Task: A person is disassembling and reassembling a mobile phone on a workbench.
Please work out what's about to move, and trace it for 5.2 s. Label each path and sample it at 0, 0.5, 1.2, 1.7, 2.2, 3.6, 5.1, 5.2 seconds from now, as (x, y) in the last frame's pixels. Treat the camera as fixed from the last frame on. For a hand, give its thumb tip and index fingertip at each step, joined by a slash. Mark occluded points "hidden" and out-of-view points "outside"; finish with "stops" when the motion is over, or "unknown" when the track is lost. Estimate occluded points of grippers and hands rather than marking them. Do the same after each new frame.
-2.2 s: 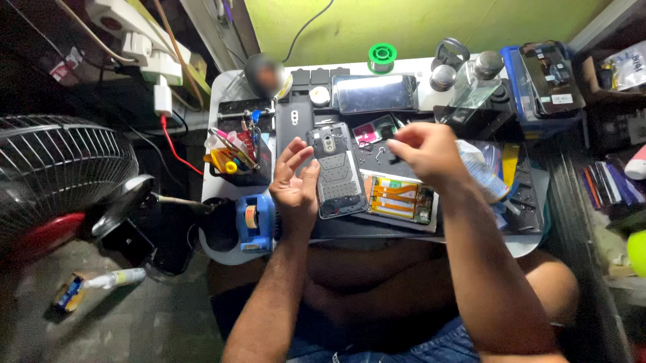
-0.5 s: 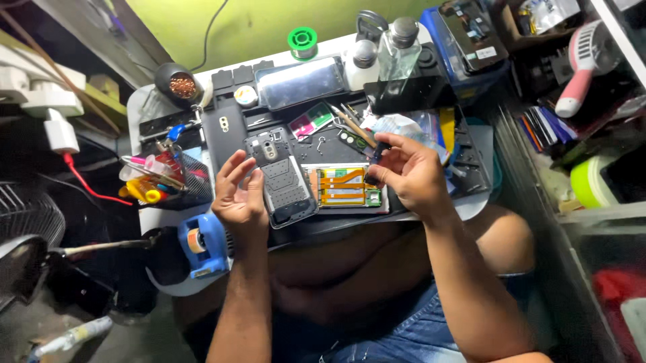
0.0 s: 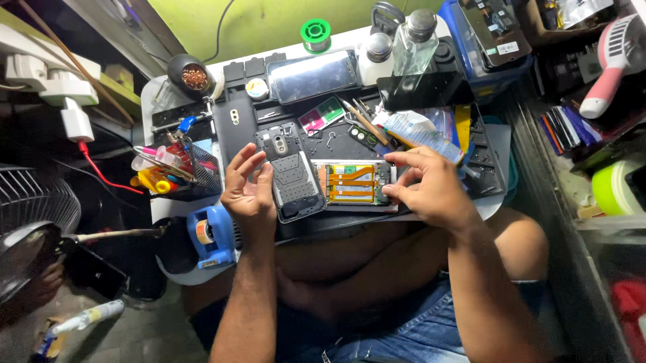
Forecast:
grey-black phone back housing: (291, 171) (290, 170) (275, 171) (263, 176) stops
opened phone with orange flex cables: (352, 184) (352, 184) (346, 183) (337, 183) (338, 182) (319, 163) (324, 165) (324, 165)
small black speaker module: (390, 179) (384, 181) (379, 182) hidden hidden (359, 175) (362, 185) (362, 185)
left hand: (268, 163)/(260, 154) (268, 164)/(260, 153) (251, 166)/(247, 158) (243, 166)/(244, 155) (246, 171)/(257, 159) (337, 170)/(333, 169) (353, 200)/(338, 160) (355, 201)/(341, 165)
right hand: (386, 188)/(385, 155) (386, 188)/(383, 155) (366, 186)/(370, 149) (343, 213)/(346, 163) (345, 213)/(349, 163) (354, 189)/(357, 150) (361, 160)/(359, 170) (358, 161)/(356, 171)

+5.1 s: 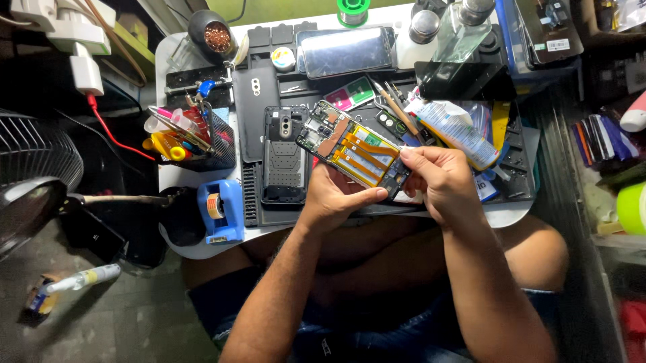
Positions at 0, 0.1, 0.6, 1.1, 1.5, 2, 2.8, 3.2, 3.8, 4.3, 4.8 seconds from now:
opened phone with orange flex cables: (354, 149) (354, 149) (354, 150) (353, 149) (342, 145) (384, 175) (386, 196) (381, 198) (370, 201) stops
small black speaker module: (396, 175) (396, 175) (395, 175) (392, 176) (393, 155) (419, 126) (375, 148) (373, 149) (372, 154) stops
left hand: (389, 190)/(375, 145) (390, 192)/(377, 152) (383, 193)/(370, 154) (383, 195)/(371, 156) (390, 184)/(370, 155) (369, 192)/(364, 181) (359, 153)/(369, 139) (353, 154)/(366, 142) (361, 161)/(370, 152) (353, 153)/(371, 145) (355, 155)/(372, 145)
right hand: (396, 148)/(391, 159) (393, 149)/(388, 160) (413, 156)/(402, 170) (407, 158)/(401, 169) (385, 160)/(383, 151) (428, 137)/(425, 116) (384, 152)/(382, 129) (382, 158)/(381, 127) (391, 160)/(388, 143) (400, 150)/(391, 143) (398, 160)/(396, 141)

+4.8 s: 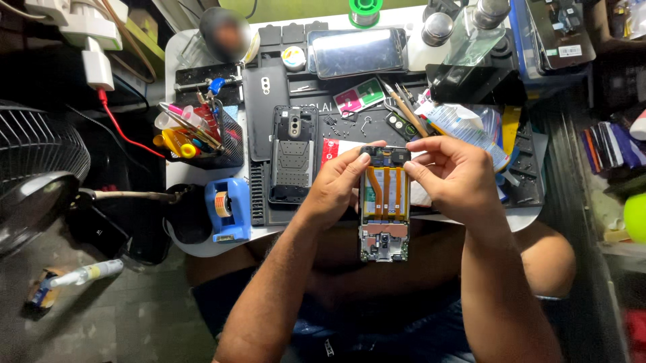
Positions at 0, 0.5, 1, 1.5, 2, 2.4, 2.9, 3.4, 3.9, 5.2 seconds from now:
opened phone with orange flex cables: (385, 204) (384, 204) (384, 205) (385, 205) (383, 205) (384, 204) (384, 207) (379, 209) (373, 213) (367, 213)
small black speaker module: (386, 156) (382, 157) (382, 157) (381, 157) (379, 156) (379, 157) (377, 160) (374, 161) stops
left hand: (366, 156)/(384, 147) (359, 159)/(375, 140) (358, 160)/(373, 140) (359, 160)/(373, 140) (371, 174)/(375, 142) (373, 173)/(375, 141) (360, 164)/(374, 148) (357, 160)/(374, 147) (356, 163)/(376, 151) (358, 168)/(366, 150)
right hand: (410, 162)/(408, 144) (402, 170)/(405, 153) (399, 168)/(406, 143) (390, 168)/(403, 149) (397, 157)/(402, 139) (396, 156)/(402, 138) (387, 162)/(398, 137) (402, 154)/(397, 150) (396, 160)/(395, 163) (395, 164)/(389, 160)

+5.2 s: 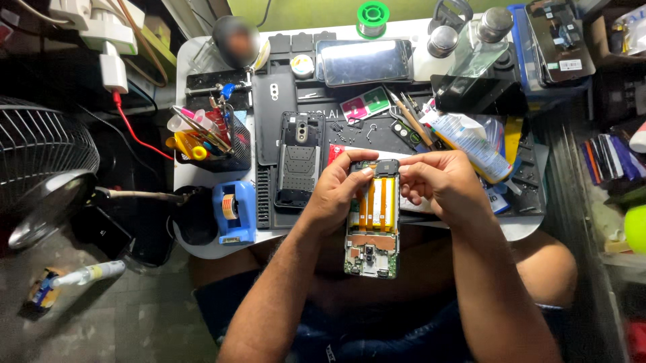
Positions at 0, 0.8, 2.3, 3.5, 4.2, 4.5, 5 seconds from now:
opened phone with orange flex cables: (373, 218) (373, 220) (375, 223) (366, 159) (351, 160) stops
small black speaker module: (378, 168) (377, 171) (378, 174) (418, 158) (391, 187) stops
left hand: (365, 173)/(373, 156) (366, 174)/(375, 157) (377, 180)/(381, 163) (285, 154)/(365, 142) (379, 191)/(373, 173) (375, 190)/(369, 175) (375, 191)/(369, 176)
right hand: (402, 170)/(396, 166) (401, 173)/(398, 169) (398, 172)/(395, 175) (418, 169)/(409, 157) (394, 165)/(394, 170) (404, 155)/(395, 173) (417, 158)/(428, 146)

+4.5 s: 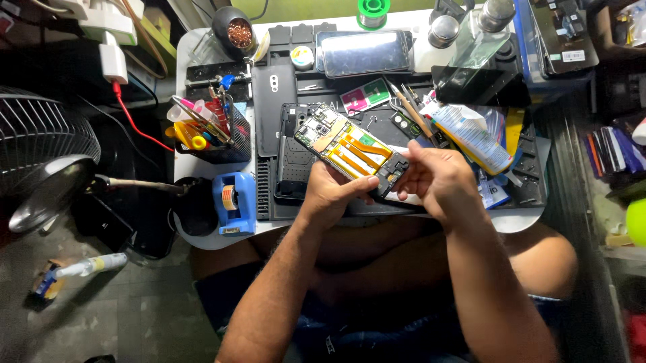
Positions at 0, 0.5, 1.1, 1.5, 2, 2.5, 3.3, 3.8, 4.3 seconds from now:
opened phone with orange flex cables: (351, 150) (351, 153) (335, 153) (339, 152) (337, 150) (360, 158) (373, 180) (372, 193) (375, 202)
small black speaker module: (392, 174) (391, 176) (384, 169) (382, 167) (377, 163) hidden hidden hidden (420, 191)
left hand: (375, 180)/(369, 166) (374, 182)/(368, 167) (372, 175)/(369, 166) (371, 166)/(364, 163) (362, 166)/(357, 157) (370, 172)/(361, 127) (290, 154)/(290, 137) (320, 164)/(298, 133) (323, 161)/(293, 127)
right hand: (404, 146)/(395, 164) (417, 149)/(428, 137) (424, 157)/(421, 133) (399, 174)/(397, 166) (443, 134)/(455, 104) (362, 193)/(383, 157) (385, 202)/(392, 168) (387, 209)/(383, 168) (380, 217)/(388, 164)

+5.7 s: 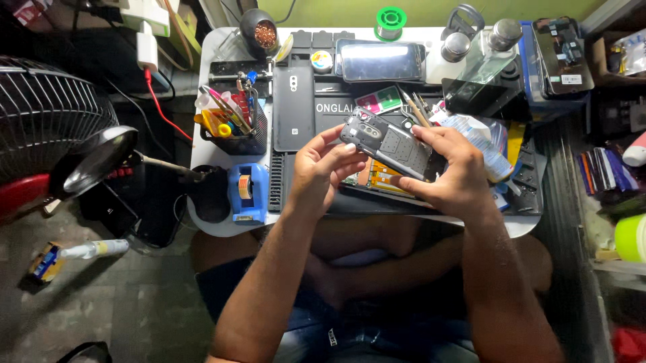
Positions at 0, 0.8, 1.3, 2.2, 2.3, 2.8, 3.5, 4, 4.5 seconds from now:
grey-black phone back housing: (389, 144) (390, 143) (389, 144) (416, 135) (411, 143) (392, 160) (389, 158) (391, 160) (435, 140)
left hand: (352, 144)/(348, 126) (365, 145)/(350, 116) (372, 139)/(343, 112) (329, 127)/(323, 113) (338, 130)/(335, 111) (329, 130)/(357, 120) (336, 133)/(358, 119) (340, 138)/(359, 121) (307, 128)/(324, 131)
right hand: (396, 183)/(414, 126) (394, 176)/(401, 142) (391, 178)/(397, 150) (446, 134)/(411, 148) (446, 132)/(399, 153) (427, 142)/(382, 170) (417, 163)/(375, 175) (416, 169)/(376, 180) (472, 136)/(417, 145)

